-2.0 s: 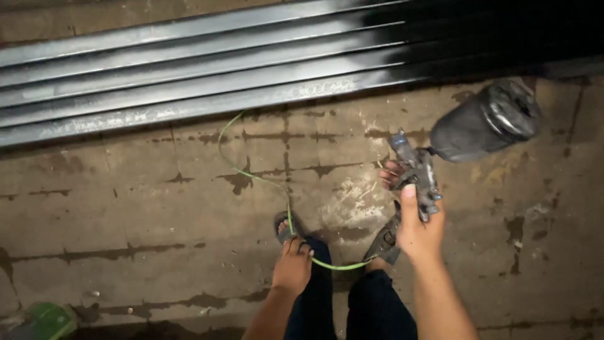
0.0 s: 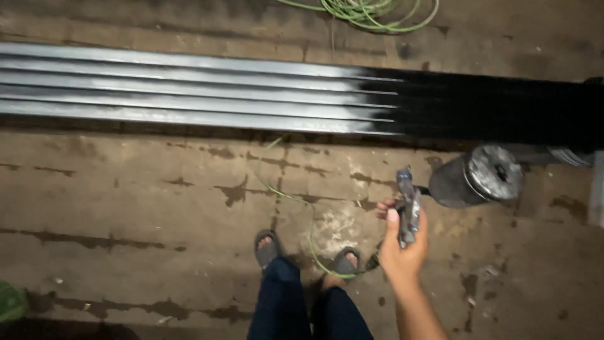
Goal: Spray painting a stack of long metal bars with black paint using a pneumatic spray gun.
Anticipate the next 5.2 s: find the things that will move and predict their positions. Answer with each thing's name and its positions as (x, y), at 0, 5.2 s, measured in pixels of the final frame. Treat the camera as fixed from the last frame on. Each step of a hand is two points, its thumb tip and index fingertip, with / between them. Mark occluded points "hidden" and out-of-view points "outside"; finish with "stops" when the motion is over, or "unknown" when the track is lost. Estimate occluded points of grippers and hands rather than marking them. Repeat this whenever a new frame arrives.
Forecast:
pneumatic spray gun with metal paint cup: (415, 196) (356, 197)
green air hose: (311, 227) (292, 187)
right hand: (395, 211)/(396, 203) (339, 209)/(340, 200)

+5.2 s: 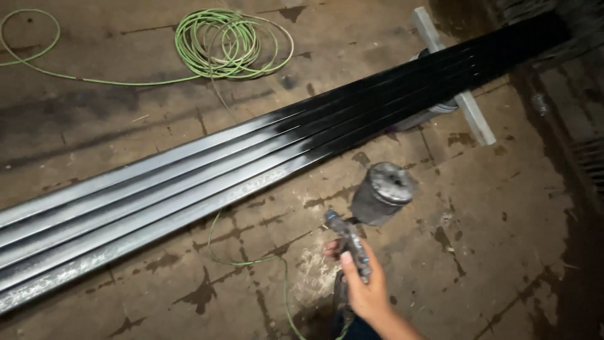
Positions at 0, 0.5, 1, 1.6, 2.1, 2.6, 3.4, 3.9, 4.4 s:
pneumatic spray gun with metal paint cup: (353, 231) (354, 187) (346, 202) (340, 222) (331, 222) (324, 219) (348, 207) (308, 226) (273, 243)
green air hose: (281, 260) (297, 244) (296, 271) (275, 285) (270, 284) (266, 284) (253, 271) (240, 273) (228, 272)
right hand: (345, 255)/(337, 243) (353, 211)/(345, 208) (338, 217)/(342, 195) (332, 240)/(333, 212) (334, 245)/(325, 217) (328, 242)/(318, 217) (340, 214)/(339, 196) (302, 235)/(298, 214) (269, 253)/(263, 234)

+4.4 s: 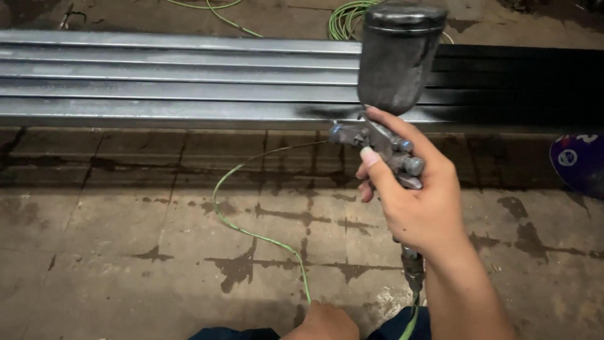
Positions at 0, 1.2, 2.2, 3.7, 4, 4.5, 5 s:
pneumatic spray gun with metal paint cup: (382, 135) (472, 164) (469, 160) (444, 139) (403, 137) (368, 147) (452, 146)
green air hose: (274, 242) (288, 239) (331, 262) (289, 243) (270, 238) (267, 236) (284, 245)
left hand: (344, 333)/outside (490, 236)/(501, 215) (478, 226)/(489, 211) outside (380, 337)/outside outside outside
right hand: (368, 151)/(369, 111) (453, 232)/(455, 156) (439, 225)/(436, 159) (426, 151)/(429, 130) (387, 150)/(390, 130) (359, 164)/(357, 137) (434, 157)/(436, 136)

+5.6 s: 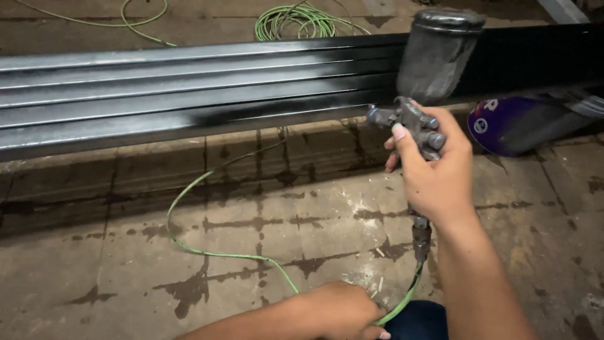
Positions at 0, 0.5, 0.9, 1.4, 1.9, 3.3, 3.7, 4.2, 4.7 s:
pneumatic spray gun with metal paint cup: (417, 120) (426, 117) (391, 120) (329, 127) (269, 131) (359, 82) (402, 79) (390, 84) (353, 85)
green air hose: (245, 256) (246, 259) (243, 259) (225, 258) (213, 258) (238, 260) (249, 262) stops
left hand: (386, 336)/(371, 321) (386, 335)/(366, 323) (378, 339)/(364, 326) (357, 339)/(341, 326) (335, 339)/(314, 330) (371, 315)/(351, 303) (371, 314)/(360, 306) (379, 321)/(373, 310) (371, 326)/(359, 318)
right hand: (398, 126)/(403, 112) (409, 123)/(414, 111) (376, 127)/(379, 113) (316, 138)/(318, 121) (258, 145)/(256, 124) (346, 88)/(346, 82) (386, 84)/(387, 80) (375, 89)/(375, 83) (338, 91)/(340, 88)

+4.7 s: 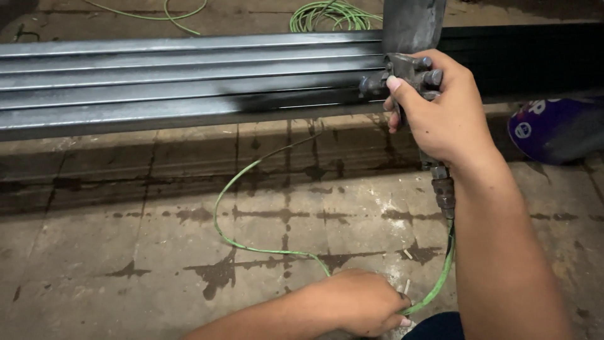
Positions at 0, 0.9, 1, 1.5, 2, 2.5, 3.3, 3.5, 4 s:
pneumatic spray gun with metal paint cup: (409, 74) (323, 70) (321, 71) (369, 68) (446, 68) (499, 65) (375, 70) (343, 74) (338, 77)
green air hose: (281, 252) (275, 254) (274, 254) (277, 253) (288, 256) (299, 260) (274, 260) stops
left hand: (406, 323)/(391, 315) (389, 320)/(362, 315) (388, 321)/(364, 315) (399, 320)/(377, 311) (416, 317)/(404, 303) (415, 307)/(415, 302) (397, 331)/(387, 320) (390, 335)/(380, 323) (387, 335)/(379, 324)
right hand: (393, 80)/(394, 76) (308, 77)/(305, 67) (307, 78)/(305, 70) (356, 75)/(356, 73) (429, 72)/(433, 74) (482, 71)/(486, 71) (361, 80)/(366, 77) (332, 86)/(334, 80) (326, 88)/(329, 83)

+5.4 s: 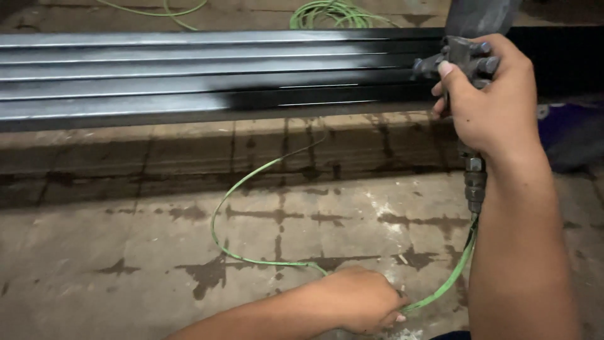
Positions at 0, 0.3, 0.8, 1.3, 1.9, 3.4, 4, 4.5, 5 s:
pneumatic spray gun with metal paint cup: (462, 57) (399, 56) (326, 57) (287, 60) (327, 56) (378, 58) (300, 63) (333, 61) (404, 58)
green air hose: (278, 263) (259, 259) (236, 256) (228, 255) (233, 256) (257, 264) (247, 265) (250, 262) (264, 260)
left hand: (401, 317)/(396, 307) (374, 316)/(367, 309) (347, 312)/(330, 312) (338, 316)/(322, 312) (331, 312)/(320, 315) (382, 319)/(356, 316) (368, 330)/(338, 325) (373, 325)/(345, 323) (394, 319)/(373, 312)
right hand: (447, 61)/(453, 58) (385, 63)/(391, 59) (314, 66)/(318, 62) (275, 69)/(277, 63) (315, 62)/(320, 60) (364, 62)/(371, 60) (290, 72)/(293, 66) (321, 69)/(327, 64) (389, 63)/(394, 60)

